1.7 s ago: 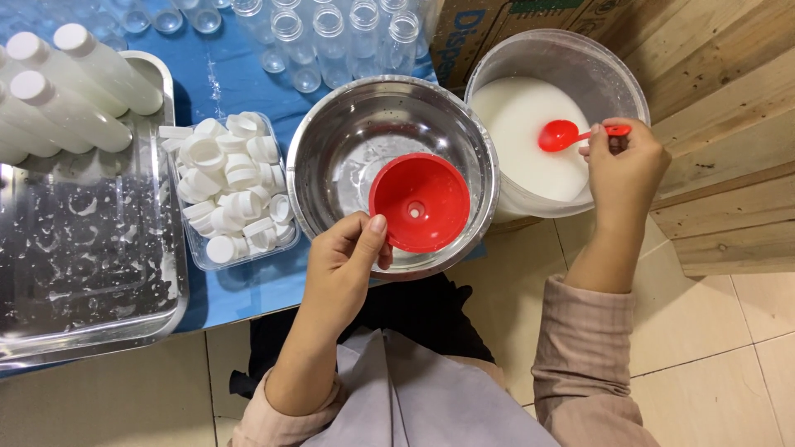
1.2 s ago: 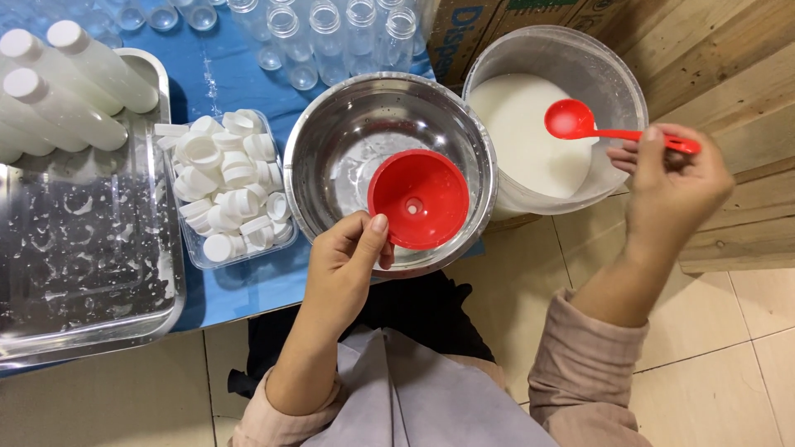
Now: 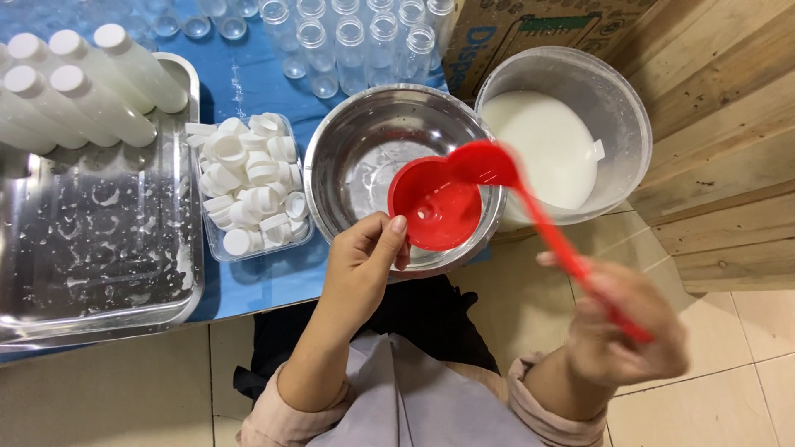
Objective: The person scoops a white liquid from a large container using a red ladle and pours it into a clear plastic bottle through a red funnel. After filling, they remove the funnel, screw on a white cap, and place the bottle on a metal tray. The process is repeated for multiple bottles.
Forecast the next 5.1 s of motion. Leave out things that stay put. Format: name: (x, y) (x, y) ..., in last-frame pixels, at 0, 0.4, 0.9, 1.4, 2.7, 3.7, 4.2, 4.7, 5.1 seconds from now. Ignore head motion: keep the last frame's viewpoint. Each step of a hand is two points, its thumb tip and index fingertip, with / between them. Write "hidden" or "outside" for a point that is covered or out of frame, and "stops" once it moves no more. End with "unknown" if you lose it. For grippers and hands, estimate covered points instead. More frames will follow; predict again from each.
red plastic ladle: (524, 196) (580, 154) (588, 153) (595, 146) (484, 214) (569, 153) (586, 153) (551, 164) (479, 212)
red plastic funnel: (434, 205) (432, 206) (436, 201) (441, 200) (430, 198) (427, 195) (425, 197) (425, 201) (416, 215)
left hand: (402, 221)/(405, 256) (402, 216)/(408, 257) (403, 217)/(404, 252) (407, 216)/(408, 251) (397, 210)/(401, 245) (391, 207)/(393, 244) (386, 210)/(391, 244) stops
right hand: (601, 285)/(596, 282) (601, 152)/(605, 145) (618, 148)/(616, 146) (686, 155)/(682, 157) (540, 284)/(547, 270) (582, 151)/(582, 150) (610, 154)/(610, 150) (664, 210)/(659, 199) (550, 271)/(564, 252)

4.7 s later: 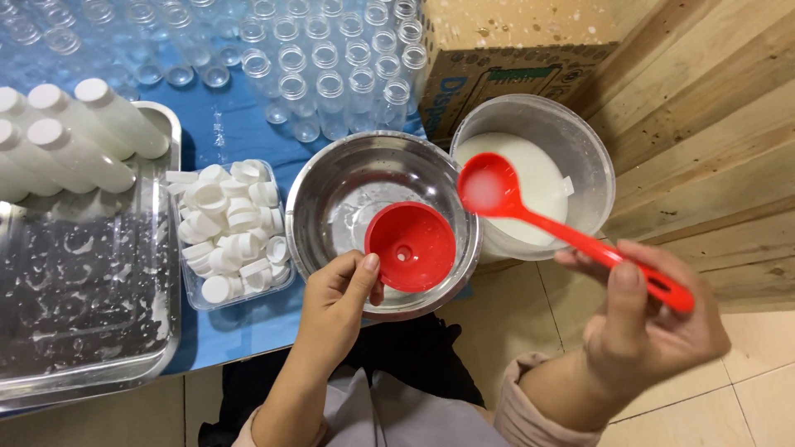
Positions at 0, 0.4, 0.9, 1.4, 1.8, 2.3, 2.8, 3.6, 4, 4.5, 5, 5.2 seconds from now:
red plastic ladle: (527, 215) (461, 259) (461, 267) (560, 209) (555, 195) (568, 202) (530, 225) (459, 271) (522, 241) (544, 188) (560, 191) (568, 194)
red plastic funnel: (410, 247) (401, 261) (413, 251) (409, 249) (409, 248) (409, 249) (413, 248) (412, 258) (414, 248) stops
right hand: (630, 261)/(626, 248) (530, 317)/(543, 298) (514, 346)/(521, 331) (586, 220)/(593, 214) (567, 196)/(572, 190) (595, 201)/(599, 197) (628, 256)/(623, 248) (507, 331)/(512, 316) (590, 331)/(597, 316) (560, 187)/(560, 180) (588, 189)/(585, 186) (617, 194)/(612, 193)

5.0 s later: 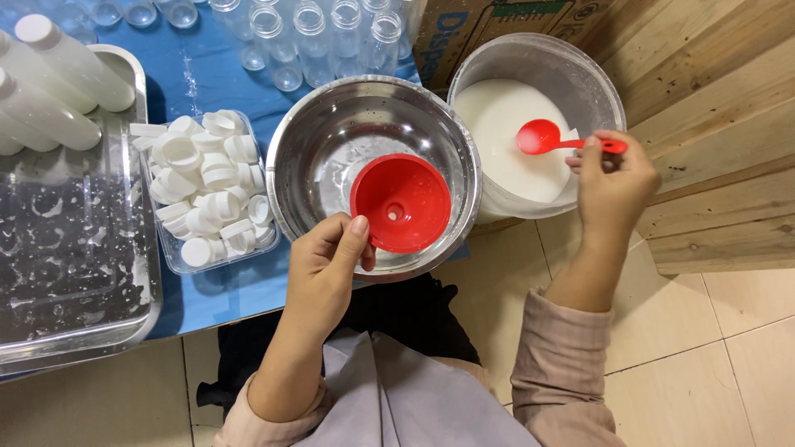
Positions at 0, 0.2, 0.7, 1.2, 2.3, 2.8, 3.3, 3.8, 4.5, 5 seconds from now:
red plastic ladle: (564, 143) (574, 144) (519, 178) (459, 212) (548, 139) (566, 148) (559, 159) (478, 208) (479, 213) (562, 155)
right hand: (595, 140)/(592, 137) (628, 143)/(622, 142) (642, 226)/(634, 211) (513, 289)/(523, 269) (556, 139)/(561, 132) (592, 145)/(594, 139) (658, 175)/(650, 174) (568, 267)/(576, 242) (550, 318)/(551, 289) (599, 152)/(600, 149)

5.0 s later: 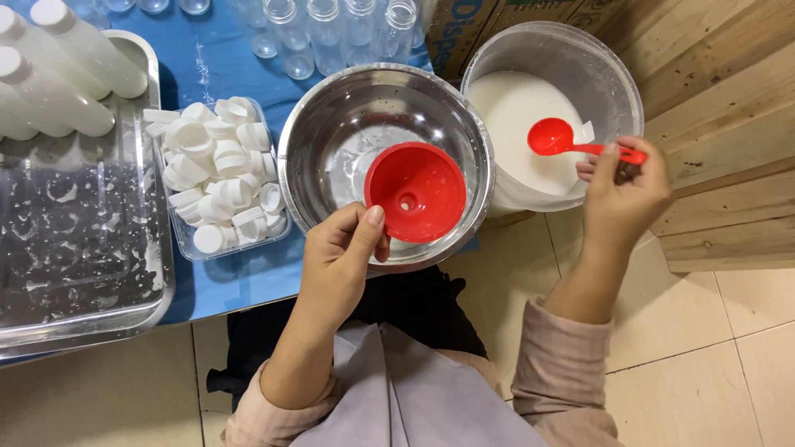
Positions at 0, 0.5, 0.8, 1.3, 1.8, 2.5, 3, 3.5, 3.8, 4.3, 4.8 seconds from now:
red plastic ladle: (578, 147) (570, 142) (582, 144) (567, 150) (485, 209) (469, 214) (564, 157) (554, 147) (570, 150) (560, 155) (484, 197)
right hand: (616, 144)/(616, 140) (590, 130)/(587, 136) (620, 137)/(618, 138) (664, 174)/(661, 172) (580, 272)/(602, 248) (538, 293)/(546, 281) (616, 186)/(619, 179) (574, 142)/(573, 138) (599, 144)/(594, 141) (671, 168)/(659, 165) (577, 246)/(592, 218)

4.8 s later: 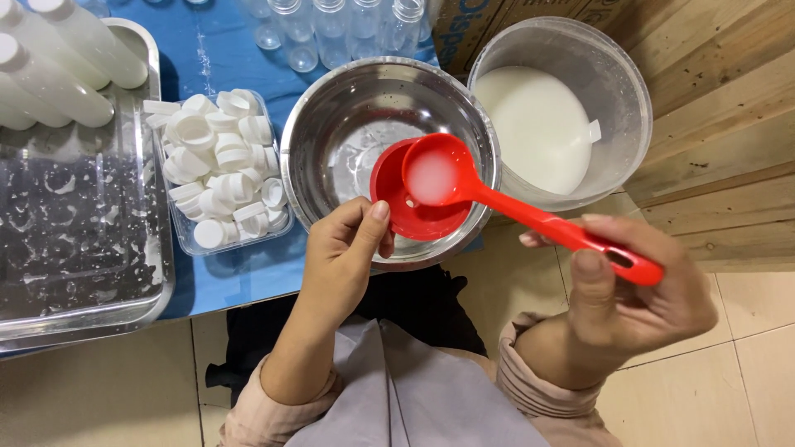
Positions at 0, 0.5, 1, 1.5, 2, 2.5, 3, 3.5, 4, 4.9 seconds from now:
red plastic ladle: (489, 197) (477, 211) (559, 176) (577, 138) (583, 141) (587, 147) (491, 203) (493, 198) (493, 201) (505, 196)
red plastic funnel: (410, 201) (416, 204) (420, 188) (421, 187) (420, 188) (421, 188) (408, 206) (419, 197) (420, 196) (416, 189)
right hand: (585, 250)/(599, 220) (546, 278)/(566, 249) (662, 284)/(659, 262) (605, 127)/(600, 127) (621, 131)/(618, 131) (738, 173)/(718, 170) (623, 252)/(612, 236) (589, 276)/(591, 252) (585, 281)/(589, 258) (625, 297)/(623, 268)

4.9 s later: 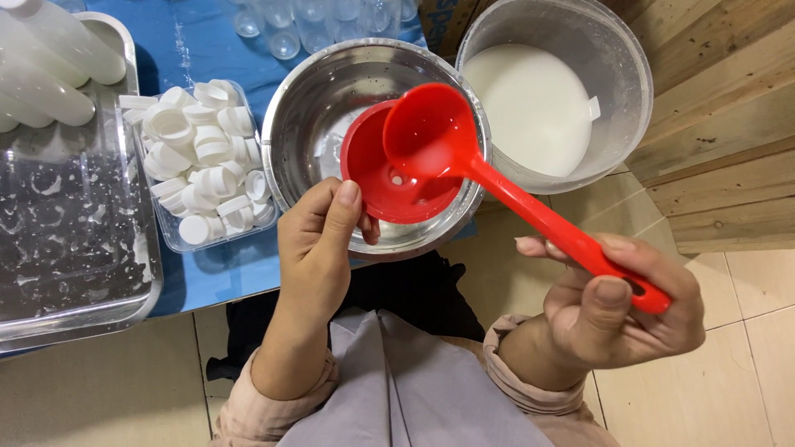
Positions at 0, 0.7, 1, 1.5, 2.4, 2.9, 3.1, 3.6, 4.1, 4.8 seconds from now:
red plastic ladle: (489, 178) (474, 189) (493, 174) (467, 143) (415, 158) stops
red plastic funnel: (395, 174) (401, 166) (404, 158) (328, 122) (324, 166) stops
white bottle cap: hidden hidden hidden hidden hidden (221, 206) (223, 197) (217, 197) (190, 247) (409, 194)
left hand: (351, 190)/(369, 226) (352, 189)/(370, 226) (348, 189)/(369, 229) (343, 133)/(332, 159) (222, 210)/(205, 199) (231, 214)/(212, 197) (226, 212)/(209, 196) (230, 215)/(210, 199) (202, 240)/(193, 233) (387, 218)/(359, 163)
right hand: (613, 281)/(614, 250) (560, 294)/(558, 278) (588, 326)/(592, 296) (505, 171)/(512, 160) (257, 229)/(247, 225) (239, 215)/(225, 195) (250, 202)/(235, 191) (238, 190)/(227, 191) (191, 258)/(211, 262) (391, 201)/(419, 184)

